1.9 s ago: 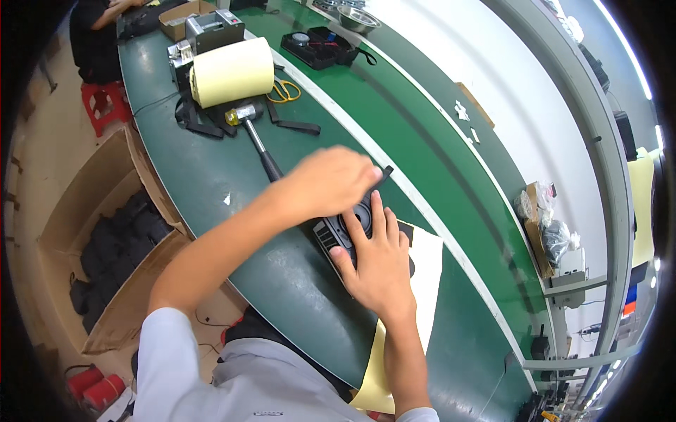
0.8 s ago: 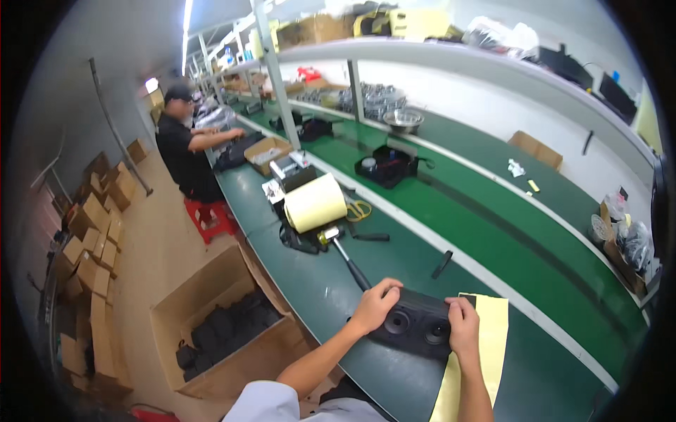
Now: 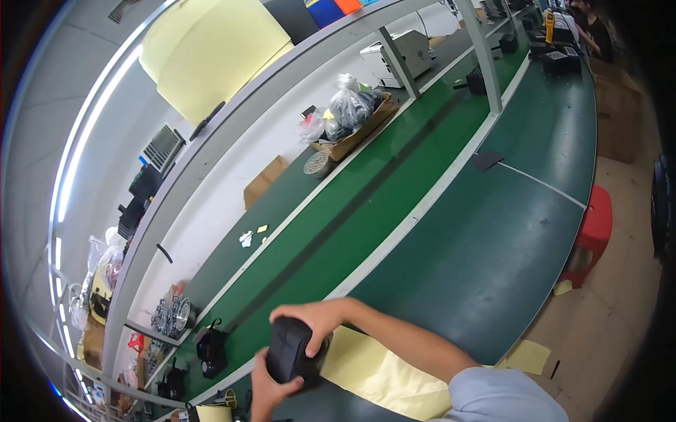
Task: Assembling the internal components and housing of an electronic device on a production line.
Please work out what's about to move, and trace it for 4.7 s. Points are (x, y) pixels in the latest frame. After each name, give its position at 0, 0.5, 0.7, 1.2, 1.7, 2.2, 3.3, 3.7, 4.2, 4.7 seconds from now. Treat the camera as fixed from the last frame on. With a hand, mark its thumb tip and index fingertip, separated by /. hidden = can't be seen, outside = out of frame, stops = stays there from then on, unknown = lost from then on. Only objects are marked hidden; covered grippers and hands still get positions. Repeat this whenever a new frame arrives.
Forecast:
black speaker with wrist strap: (294, 351) (288, 264) (287, 266) (286, 260) stops
black speaker with wrist strap: (211, 352) (211, 352) (211, 352) (211, 352) (211, 352) (211, 352) (211, 352) (211, 352) (211, 352) (237, 336)
yellow backing sheet: (386, 375) (386, 375) (386, 375) (386, 375) (369, 374) (373, 374) (366, 384) (366, 383) (362, 385) (358, 386)
small black foam pad: hidden (310, 353) (310, 353) (310, 353) (310, 353) (305, 363) (238, 371) (205, 368) hidden hidden
left hand: (301, 377)/(266, 348) (293, 289)/(270, 267) (294, 286)/(276, 271) (289, 321)/(288, 314) (315, 366)/(314, 351) (313, 365)/(311, 359) (238, 373)/(239, 375) (207, 367)/(203, 372) (224, 356)/(212, 361) (228, 345)/(226, 339)
right hand: (312, 353)/(273, 318) (362, 221)/(361, 202) (343, 230)/(340, 222) (323, 310)/(328, 302) (319, 340)/(324, 328) (325, 328)/(330, 317) (315, 360)/(323, 361) stops

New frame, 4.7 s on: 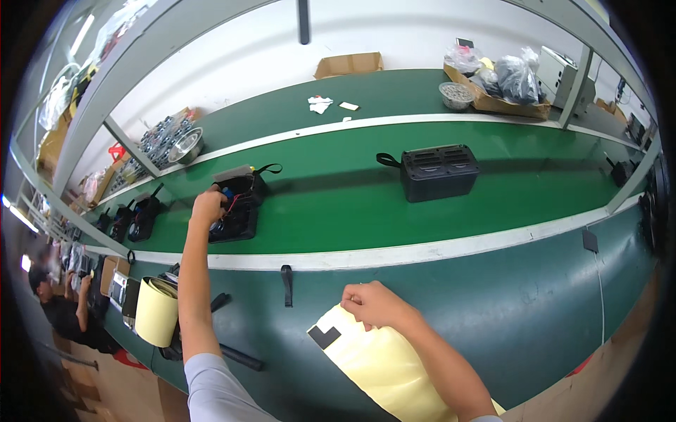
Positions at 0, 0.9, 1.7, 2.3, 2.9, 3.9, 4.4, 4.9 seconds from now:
black speaker with wrist strap: (237, 204) (277, 358) (274, 381) (273, 384) (267, 379) (250, 384) (250, 380) (248, 374)
yellow backing sheet: (380, 367) (404, 370) stops
left hand: (221, 211)/(223, 202) (255, 331)/(250, 330) (262, 377)/(234, 365) (276, 368)/(263, 346) (278, 358)/(276, 347) (269, 361)/(245, 354) (272, 359)/(238, 354) (266, 361)/(238, 352)
right hand: (345, 304)/(348, 309) (290, 356)/(273, 307) (324, 305)/(309, 318) (315, 325)/(303, 330) (289, 350)/(300, 306) (283, 375)/(269, 331) (288, 374)/(265, 337) (294, 375)/(264, 342)

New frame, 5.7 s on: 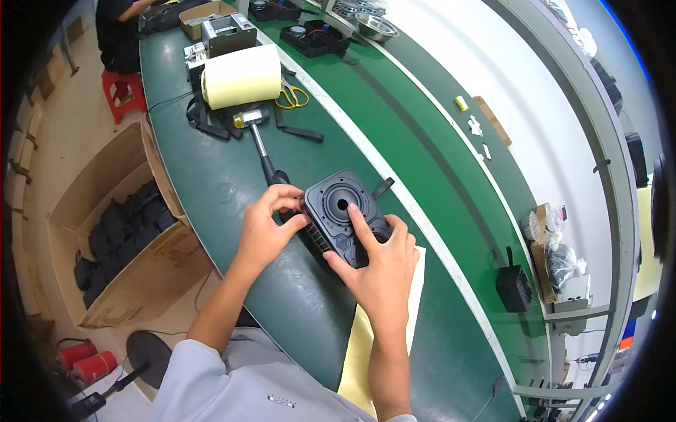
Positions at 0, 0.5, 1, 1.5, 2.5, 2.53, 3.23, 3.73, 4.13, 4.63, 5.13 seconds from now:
black speaker with wrist strap: (344, 219) (339, 227) (340, 226) (336, 231) (340, 251) (340, 250) (351, 259) (332, 256) (332, 245) (341, 224) (338, 226)
left hand: (304, 220)/(297, 194) (289, 204)/(295, 184) (291, 216)/(293, 210) (349, 174)/(335, 191) (318, 245)/(310, 195) (317, 243)/(309, 193) (330, 283)/(355, 221) (295, 277)/(325, 216) (315, 264)/(322, 198) (345, 171)/(326, 180) (332, 180)/(339, 199)
right hand: (332, 256)/(353, 208) (331, 262)/(350, 215) (332, 262)/(351, 214) (335, 257)/(347, 220) (372, 256)/(382, 232) (370, 256)/(381, 231) (358, 273)/(387, 227) (337, 288)/(365, 232) (337, 276)/(363, 225) (379, 207)/(378, 211) (362, 197)/(367, 206)

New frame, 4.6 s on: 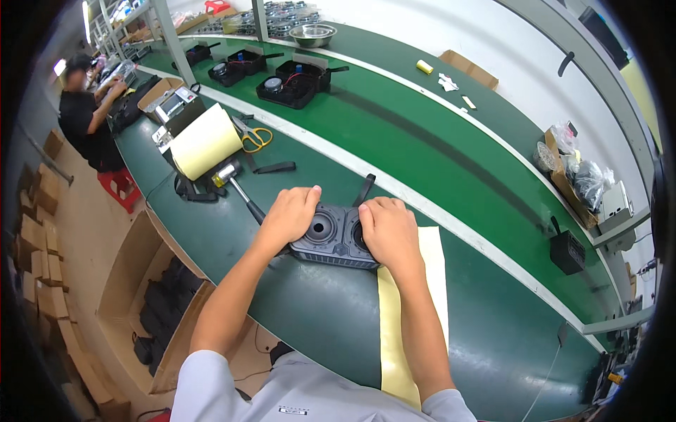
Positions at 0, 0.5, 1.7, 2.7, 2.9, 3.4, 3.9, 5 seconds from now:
black speaker with wrist strap: (336, 236) (341, 232) (375, 245) (375, 240) (358, 234) (355, 251) (374, 252) (498, 185)
left hand: (319, 188)/(310, 201) (312, 200)/(326, 214) (315, 169)/(319, 173) (339, 190)/(334, 176) (326, 205)/(319, 196) (341, 205)/(326, 208) (349, 226)/(340, 220) (469, 196)/(491, 173)
right hand: (363, 208)/(367, 211) (345, 205)/(355, 211) (395, 187)/(396, 192) (396, 181)/(388, 186) (416, 183)/(404, 185) (385, 187)/(392, 179) (371, 205)/(365, 206) (537, 269)/(558, 232)

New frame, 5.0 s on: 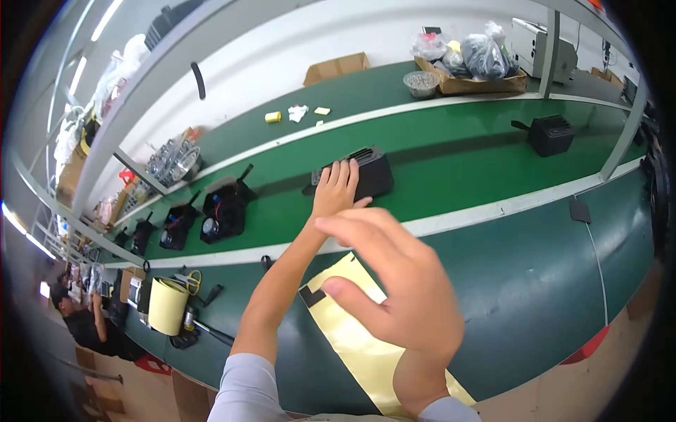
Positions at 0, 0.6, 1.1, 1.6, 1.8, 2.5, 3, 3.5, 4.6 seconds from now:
black speaker with wrist strap: (354, 177) (405, 190) stops
black speaker with wrist strap: (225, 210) (225, 210) (225, 210) (225, 210) (225, 210) (232, 206) (235, 210) (202, 302) (215, 336)
left hand: (360, 197)/(356, 164) (328, 288)/(324, 281) (323, 287)/(323, 282) (236, 236)/(235, 235) (224, 223)/(209, 216) (243, 211)/(244, 203) (235, 215)/(237, 206) (234, 296)/(222, 297) (243, 317)/(225, 300)
right hand: (329, 286)/(322, 229) (486, 294)/(461, 262) (462, 275)/(439, 262) (459, 224)/(443, 214) (461, 211)/(447, 205) (400, 216)/(397, 204) (355, 229)/(353, 223) (257, 301)/(252, 276) (261, 268)/(268, 266)

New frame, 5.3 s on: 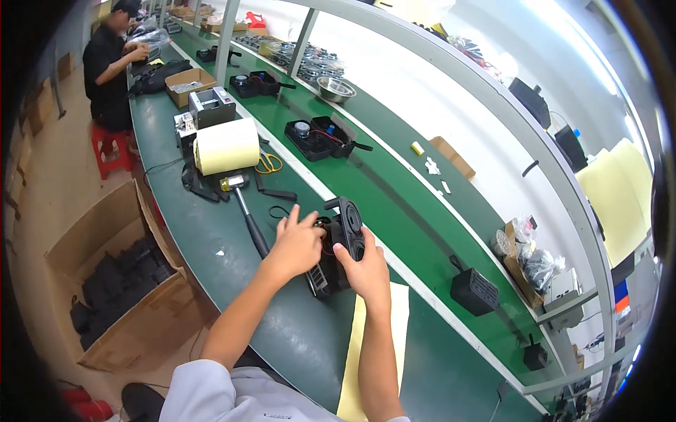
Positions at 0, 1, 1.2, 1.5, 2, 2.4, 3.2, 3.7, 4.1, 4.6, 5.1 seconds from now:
black speaker with wrist strap: (336, 250) (318, 248) (318, 250) (320, 251) (315, 242) (318, 243) (332, 275) (336, 269) (342, 271) (417, 275) (465, 264)
left hand: (314, 244)/(319, 233) (311, 249)/(296, 221) (301, 243)/(291, 221) (292, 237)/(295, 227) (290, 237)/(289, 233) (281, 223)/(282, 220) (306, 228)/(312, 234) (289, 218)/(293, 230) (301, 251)/(289, 230) (358, 256)/(372, 214) (431, 256)/(456, 242)
right hand: (334, 248)/(365, 228) (319, 263)/(348, 230) (318, 271)/(347, 232) (323, 277)/(347, 233) (308, 274)/(320, 231) (305, 273)/(315, 231) (330, 273)/(343, 246) (333, 270)/(347, 244) (331, 265)/(344, 240) (412, 257)/(418, 241) (483, 278)/(475, 279)

